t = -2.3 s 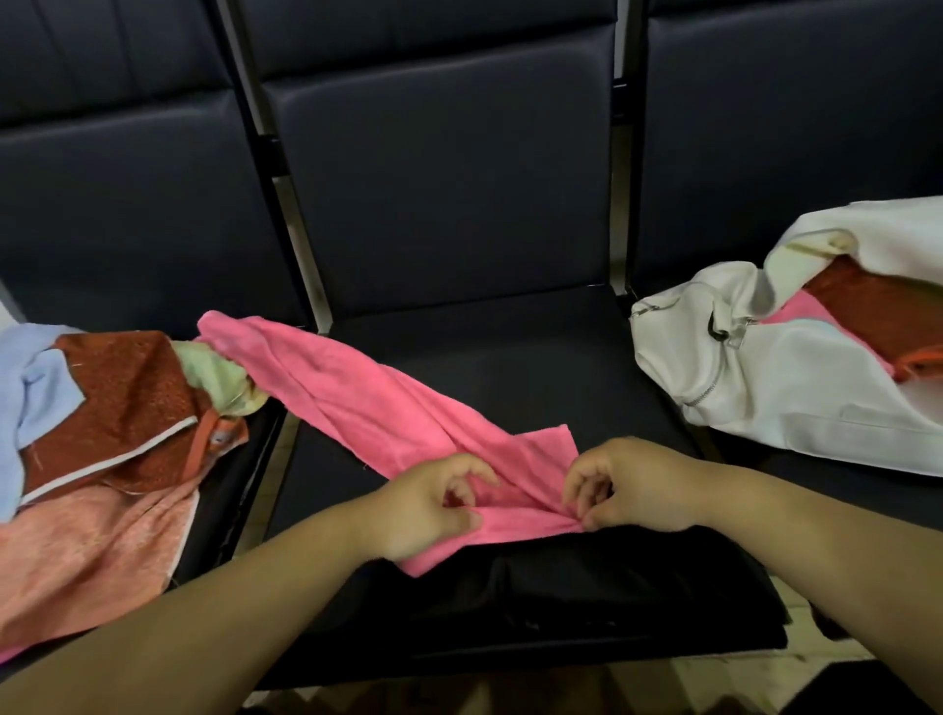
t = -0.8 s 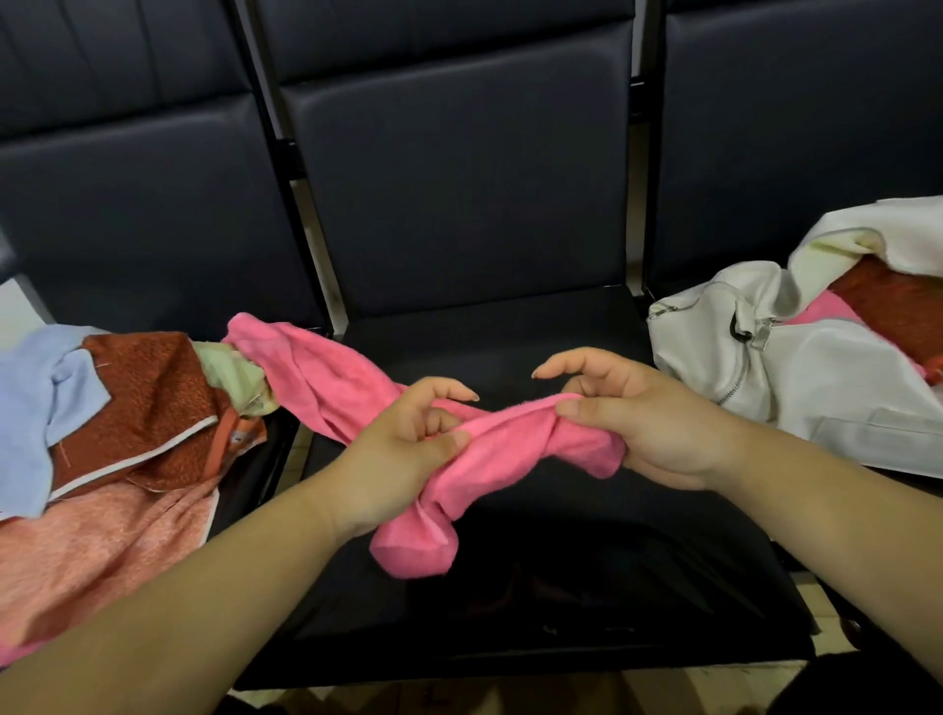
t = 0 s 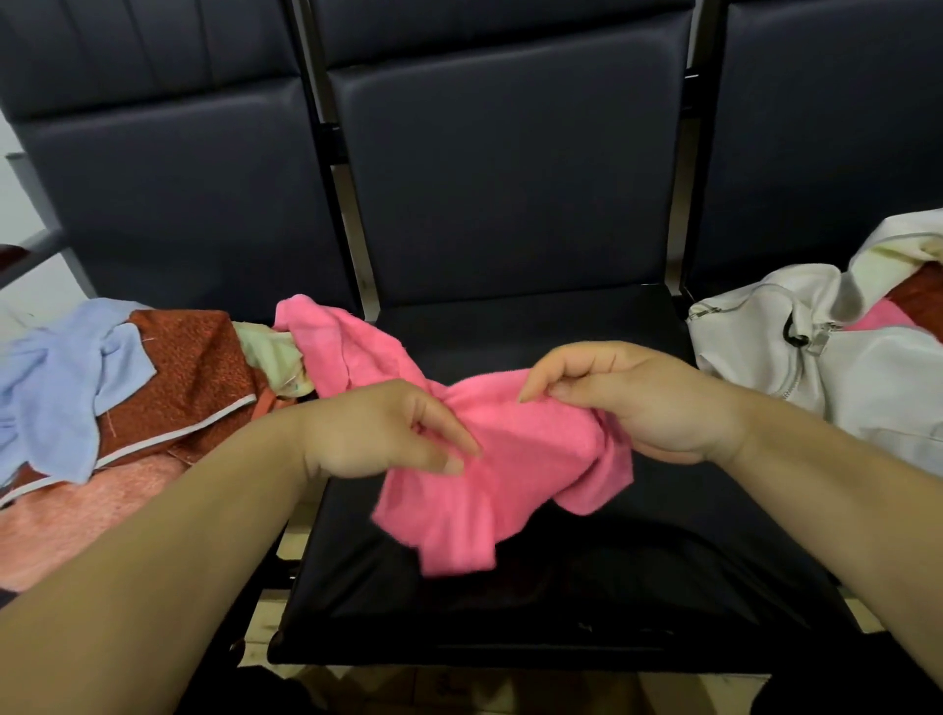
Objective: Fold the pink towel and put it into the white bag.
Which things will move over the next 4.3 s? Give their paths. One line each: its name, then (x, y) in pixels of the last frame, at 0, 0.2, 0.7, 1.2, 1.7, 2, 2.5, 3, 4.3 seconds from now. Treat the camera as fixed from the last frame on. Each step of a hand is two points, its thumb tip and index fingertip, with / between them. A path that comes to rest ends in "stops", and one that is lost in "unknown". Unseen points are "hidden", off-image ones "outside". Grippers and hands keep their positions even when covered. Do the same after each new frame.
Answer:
pink towel: (494, 450) (484, 443) (499, 427) (517, 431) (502, 426) (517, 428) (506, 372) (615, 333) (488, 171)
left hand: (463, 472)/(484, 455) (475, 426)/(478, 412) (475, 386)/(486, 401) (470, 484)/(495, 479) (494, 420)/(513, 398) (477, 419)/(500, 425) (445, 373)/(498, 329) outside outside
right hand: (550, 402)/(526, 411) (559, 504)/(540, 499) (563, 440)/(546, 429) (570, 408)/(560, 412) (564, 446)/(545, 453) (580, 403)/(572, 416) (602, 274)/(590, 274) (670, 241)/(621, 197) outside

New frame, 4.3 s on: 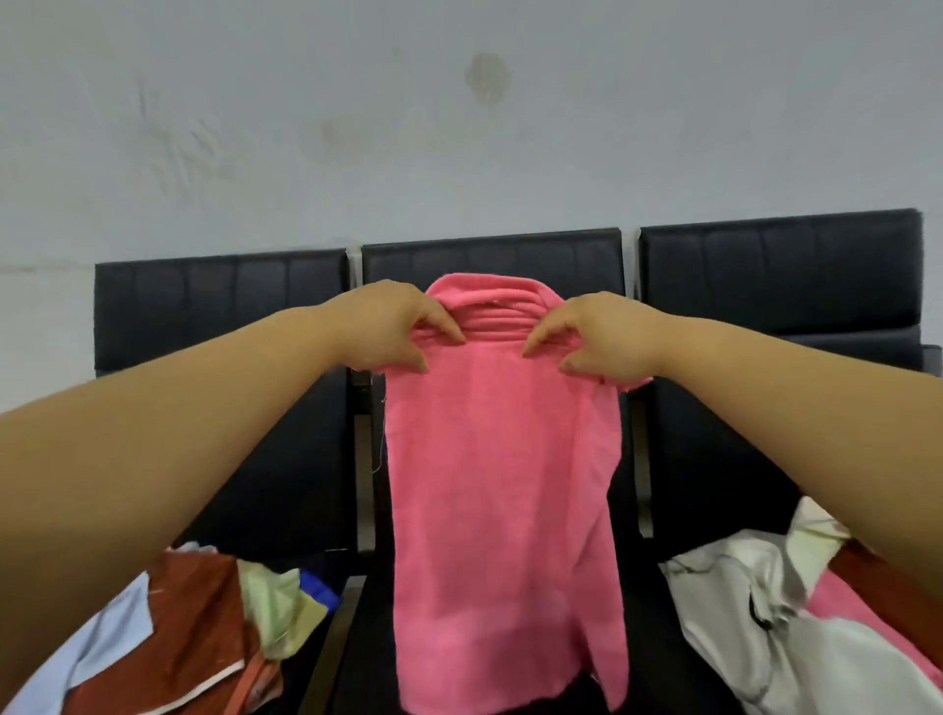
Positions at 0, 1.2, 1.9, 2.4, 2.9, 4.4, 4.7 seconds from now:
pink towel: (501, 479) (521, 697) outside outside outside outside outside
left hand: (427, 372)/(467, 345) outside outside/(430, 707) (398, 671)/(401, 670) (388, 634)/(396, 634) (402, 607)/(408, 606) (396, 617)/(403, 612)
right hand: (567, 367)/(520, 355) outside outside (612, 654)/(604, 642) (618, 638)/(614, 635) (617, 610)/(610, 603) (622, 611)/(611, 598)

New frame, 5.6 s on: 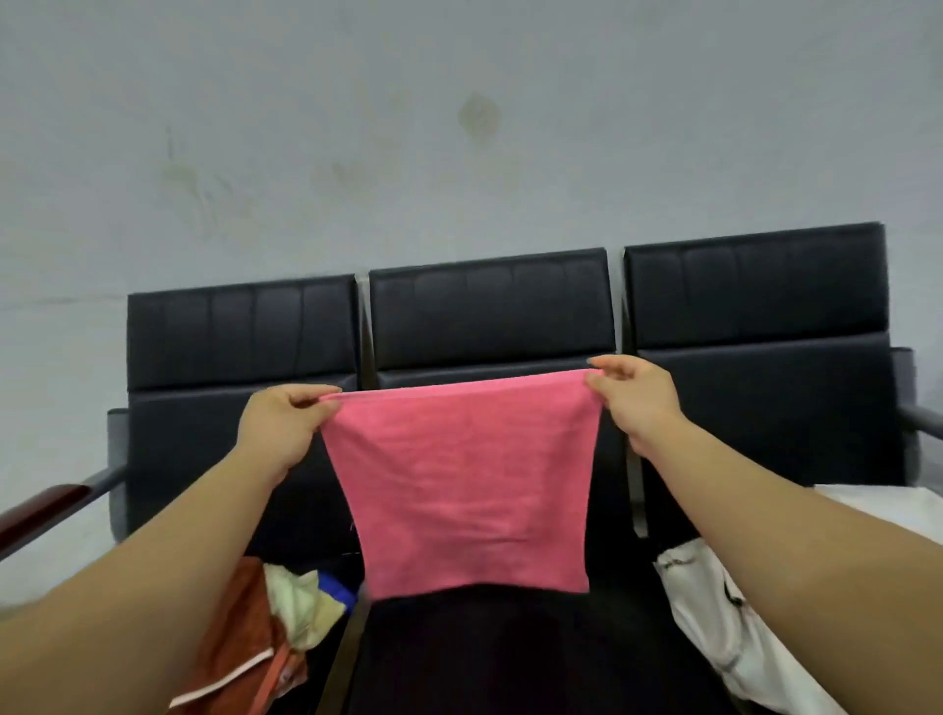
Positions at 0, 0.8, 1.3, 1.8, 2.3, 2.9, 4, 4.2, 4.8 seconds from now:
pink towel: (469, 486) (491, 706) (491, 663) (492, 660) (497, 657) (525, 657) outside outside outside
left hand: (339, 404)/(341, 389) outside/(354, 704) (373, 592)/(377, 577) (383, 591)/(385, 578) (487, 681)/(474, 611) outside outside (456, 680)/(461, 663) (466, 632)/(461, 618)
right hand: (585, 378)/(587, 363) (622, 700)/(616, 681) (586, 584)/(586, 571) (584, 582)/(582, 574) (583, 626)/(571, 601) outside outside (584, 688)/(579, 662) (567, 635)/(571, 626)

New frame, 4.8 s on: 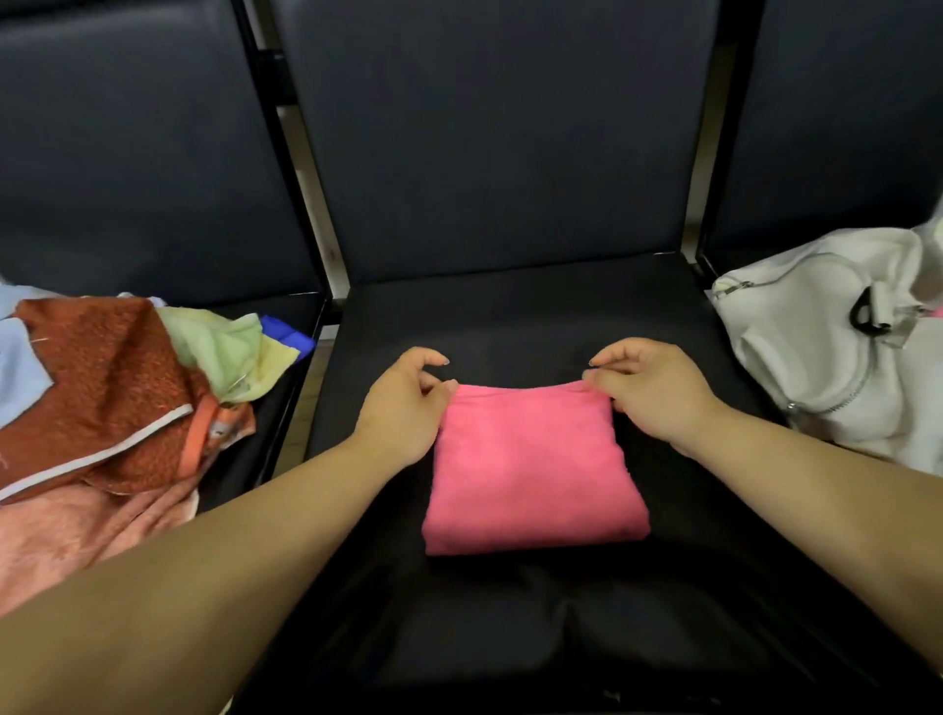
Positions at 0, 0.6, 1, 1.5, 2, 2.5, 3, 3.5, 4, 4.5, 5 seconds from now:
pink towel: (530, 469) (527, 461) (536, 515) (542, 540) (536, 524) (536, 514) (554, 538) (564, 541) (737, 448) outside outside
white zippered bag: (847, 346) (847, 346) (847, 346) (847, 346) (847, 346) (847, 346) (847, 346) (847, 346) (847, 346) (847, 346) (893, 416)
left hand: (451, 380)/(444, 365) (495, 527)/(511, 470) (456, 599)/(488, 512) (450, 523)/(462, 459) (449, 490)/(456, 442) (450, 486)/(451, 432) (479, 523)/(491, 484) (490, 522)/(505, 467) (627, 427)/(650, 369) outside outside
right hand: (583, 380)/(590, 369) (585, 549)/(558, 495) (602, 547)/(576, 513) (633, 576)/(595, 500) (595, 493)/(581, 453) (584, 482)/(586, 443) (582, 527)/(551, 526) (551, 545)/(510, 513) (740, 449)/(681, 385) outside outside

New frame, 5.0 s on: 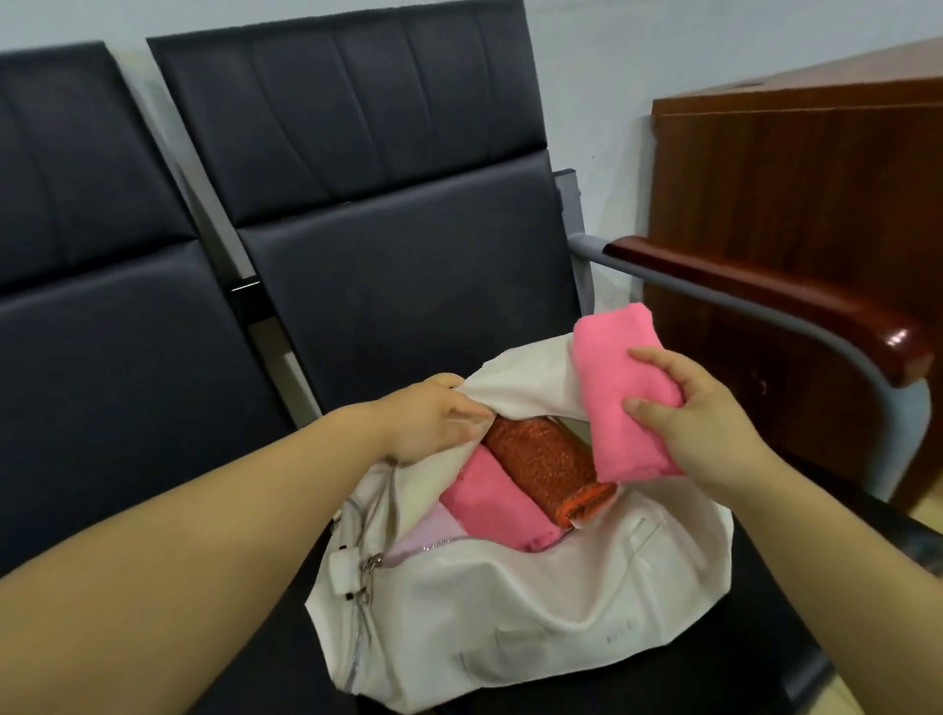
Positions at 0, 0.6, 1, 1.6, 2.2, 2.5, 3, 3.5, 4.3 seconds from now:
pink towel: (622, 395) (563, 438) (576, 426) (578, 427) (573, 415) (572, 412) (573, 408) (606, 425) (606, 431)
white zippered bag: (523, 560) (514, 533) (524, 529) (524, 535) (523, 532) (520, 527) (523, 526) (535, 531) (542, 536)
left hand: (480, 433)/(495, 413) (488, 358)/(507, 328) (495, 360)/(508, 324) (494, 361)/(502, 316) (506, 376)/(510, 329) (507, 373)/(507, 327) (516, 384)/(515, 340) (592, 447)/(623, 437) (587, 449)/(603, 419)
right hand: (626, 399)/(627, 348) (573, 445)/(553, 404) (584, 408)/(564, 379) (587, 415)/(547, 374) (580, 399)/(558, 375) (584, 423)/(588, 394) (582, 440)/(581, 404) (608, 485)/(631, 459) (623, 507)/(623, 480)

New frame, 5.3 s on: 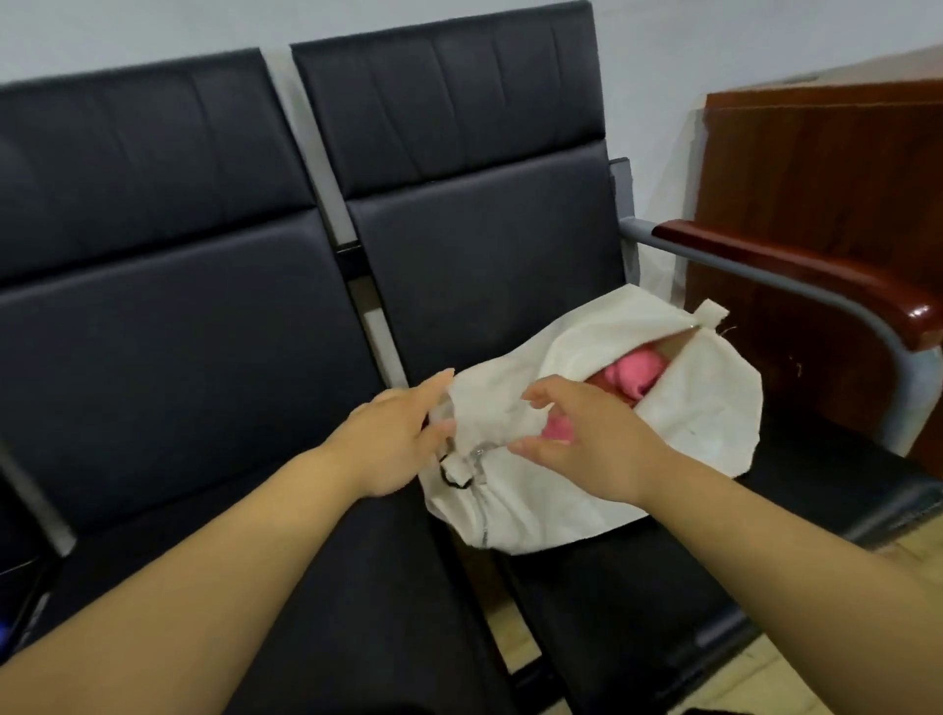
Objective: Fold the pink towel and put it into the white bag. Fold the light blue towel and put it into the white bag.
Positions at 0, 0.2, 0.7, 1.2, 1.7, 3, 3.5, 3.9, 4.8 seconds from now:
light blue towel: hidden hidden outside outside outside outside (229, 657) outside outside
left hand: (452, 417)/(450, 362) (304, 482)/(292, 405) outside outside outside outside (324, 700)/(334, 651) outside outside
right hand: (509, 444)/(522, 396) (383, 479)/(393, 416) outside outside outside (11, 499)/outside (378, 553)/(369, 547) (354, 692)/(326, 680) outside

